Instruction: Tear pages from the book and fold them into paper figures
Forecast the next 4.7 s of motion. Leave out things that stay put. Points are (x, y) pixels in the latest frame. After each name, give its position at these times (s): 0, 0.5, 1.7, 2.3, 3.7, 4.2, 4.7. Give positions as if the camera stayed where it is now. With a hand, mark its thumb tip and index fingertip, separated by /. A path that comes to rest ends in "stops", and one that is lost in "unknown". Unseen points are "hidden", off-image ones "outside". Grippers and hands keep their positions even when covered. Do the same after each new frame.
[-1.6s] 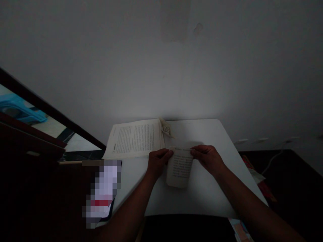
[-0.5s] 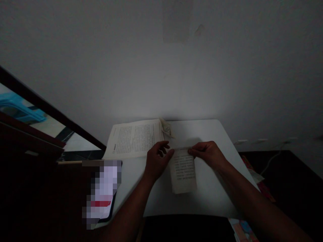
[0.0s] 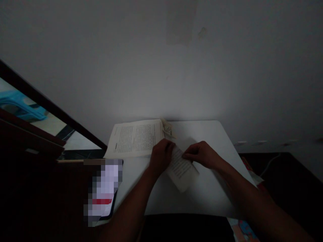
torn printed book page: (182, 169) (184, 159) (190, 164) (191, 165) (191, 165) (193, 165) (192, 162)
left hand: (173, 145)/(173, 148) (170, 145)/(170, 149) (177, 165)/(178, 161) (178, 161)/(176, 161) (179, 162)/(181, 160) (184, 167)/(182, 161) (181, 158)/(180, 160)
right hand: (183, 158)/(185, 159) (197, 148)/(196, 146) (195, 164)/(190, 163) (195, 156)/(195, 159) (191, 162)/(197, 149) (205, 166)/(201, 158) (199, 178)/(196, 163)

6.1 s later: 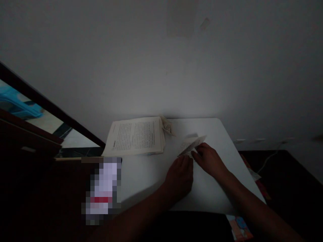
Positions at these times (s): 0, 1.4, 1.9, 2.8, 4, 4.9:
torn printed book page: (191, 149) (192, 148) (193, 152) (195, 159) (191, 159) (191, 161)
left hand: (190, 171)/(193, 162) (190, 172)/(190, 161) (191, 174)/(188, 159) (186, 165)/(187, 155) (188, 172)/(186, 165) (185, 168)/(184, 167)
right hand: (193, 152)/(195, 157) (192, 152)/(197, 153) (203, 163)/(207, 158) (191, 145)/(190, 145) (200, 172)/(196, 166) (199, 164)/(199, 166)

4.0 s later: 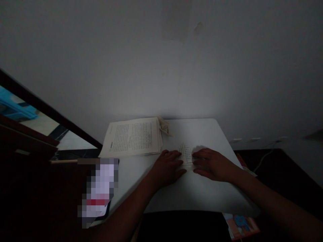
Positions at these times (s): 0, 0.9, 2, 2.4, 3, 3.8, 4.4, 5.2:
left hand: (185, 172)/(183, 165) (182, 168)/(181, 167) (182, 162)/(176, 161) (181, 163)/(175, 161) (173, 163)/(168, 160) (171, 165)/(170, 162) (184, 164)/(182, 164) (184, 165)/(182, 164)
right hand: (197, 171)/(193, 166) (195, 164)/(196, 166) (187, 162)/(195, 160) (187, 162)/(194, 160) (187, 162)/(195, 160) (186, 162)/(194, 160) (191, 162)/(195, 158) (209, 162)/(211, 159)

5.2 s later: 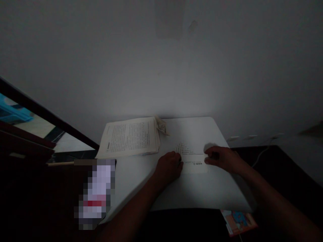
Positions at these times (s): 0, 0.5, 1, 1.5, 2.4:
torn printed book page: (190, 159) (190, 159) (190, 154) (184, 151) (192, 162)
left hand: (181, 164)/(180, 163) (187, 167)/(182, 163) (177, 160)/(181, 155) (177, 159)/(178, 155) (177, 174)/(184, 157)
right hand: (206, 160)/(208, 157) (199, 158)/(202, 160) (204, 148)/(200, 147) (192, 150)/(191, 146) (190, 149)/(185, 143)

